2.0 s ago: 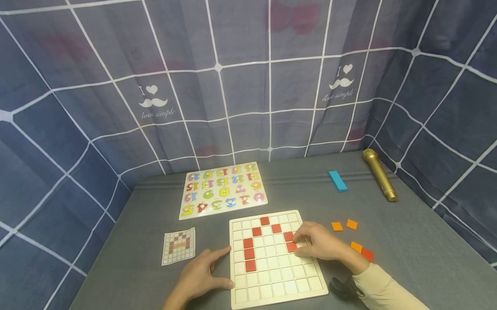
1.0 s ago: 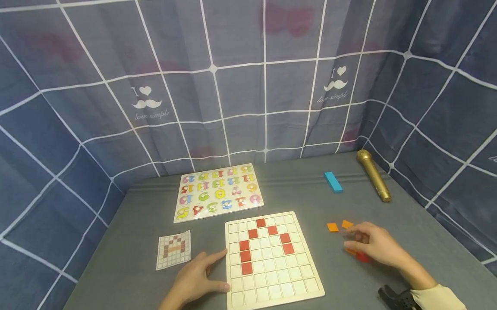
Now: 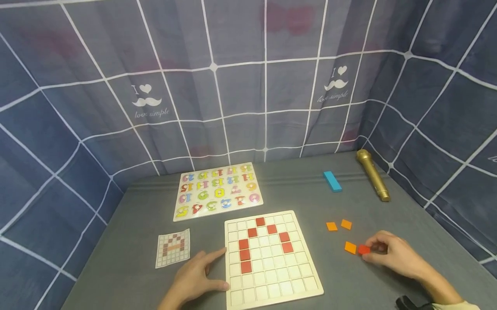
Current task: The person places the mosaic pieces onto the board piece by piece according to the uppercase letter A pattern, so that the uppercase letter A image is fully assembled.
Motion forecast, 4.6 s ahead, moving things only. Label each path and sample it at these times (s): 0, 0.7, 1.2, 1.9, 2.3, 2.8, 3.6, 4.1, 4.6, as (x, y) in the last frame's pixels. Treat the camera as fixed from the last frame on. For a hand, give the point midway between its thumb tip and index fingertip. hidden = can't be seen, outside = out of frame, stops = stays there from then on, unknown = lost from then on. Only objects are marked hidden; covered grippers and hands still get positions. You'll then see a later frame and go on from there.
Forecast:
red square mosaic tile: (363, 250) (321, 244) (315, 248) (292, 255) (291, 259) stops
right hand: (364, 256) (323, 250) (317, 253) (293, 260) (291, 264) stops

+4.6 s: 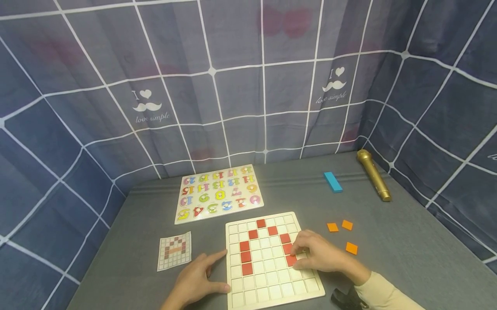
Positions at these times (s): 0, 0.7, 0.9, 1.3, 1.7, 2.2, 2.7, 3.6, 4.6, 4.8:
orange square mosaic tile: (332, 227) (332, 227) (332, 227) (332, 227) (332, 227) (332, 227) (332, 227) (327, 228) (295, 235) (288, 238)
right hand: (291, 266) (298, 260) (305, 254) (326, 236) (335, 231) (336, 230) (336, 233) (331, 232) (297, 241) (291, 244)

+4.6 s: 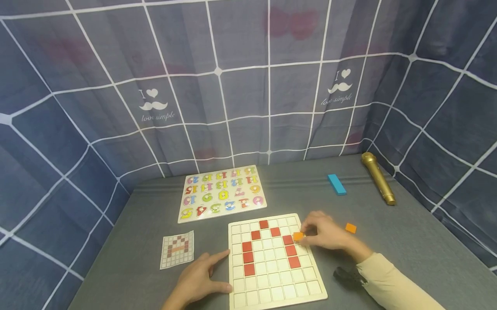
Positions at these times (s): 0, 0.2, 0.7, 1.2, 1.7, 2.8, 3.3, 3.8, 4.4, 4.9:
orange square mosaic tile: (298, 236) (292, 239) (274, 247) (264, 251) (260, 255) stops
right hand: (300, 243) (294, 245) (276, 253) (266, 257) (262, 261) (260, 261) (261, 262) (260, 262) (311, 240) (350, 236)

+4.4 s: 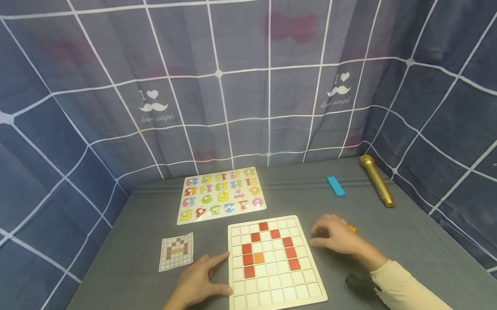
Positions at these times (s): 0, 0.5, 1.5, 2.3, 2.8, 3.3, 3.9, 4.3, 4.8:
orange square mosaic tile: (352, 228) (352, 228) (349, 232) (321, 233) (297, 242) (289, 248) (274, 254) (272, 256) (270, 256)
right hand: (311, 242) (349, 237) (353, 239) (325, 239) (300, 247) (291, 253) (279, 259) (275, 261) (273, 260)

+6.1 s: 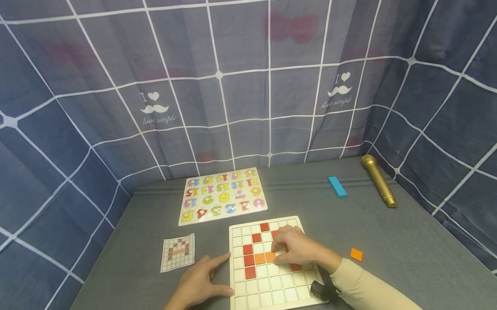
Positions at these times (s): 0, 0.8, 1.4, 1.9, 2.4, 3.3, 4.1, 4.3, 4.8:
orange square mosaic tile: (356, 255) (356, 255) (356, 255) (357, 255) (359, 256) (350, 253) (315, 248) (309, 248) (284, 251)
right hand: (273, 261) (336, 251) (348, 260) (353, 262) (359, 260) (352, 259) (318, 253) (310, 254) (285, 256)

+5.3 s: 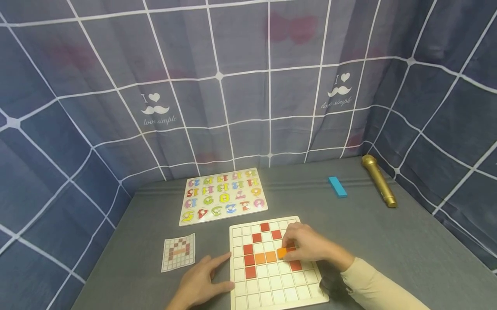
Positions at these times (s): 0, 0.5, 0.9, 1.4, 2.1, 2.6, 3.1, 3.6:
wooden grid mosaic board: (275, 263) (275, 263) (275, 263) (275, 263) (275, 263) (275, 263) (277, 258) (279, 254)

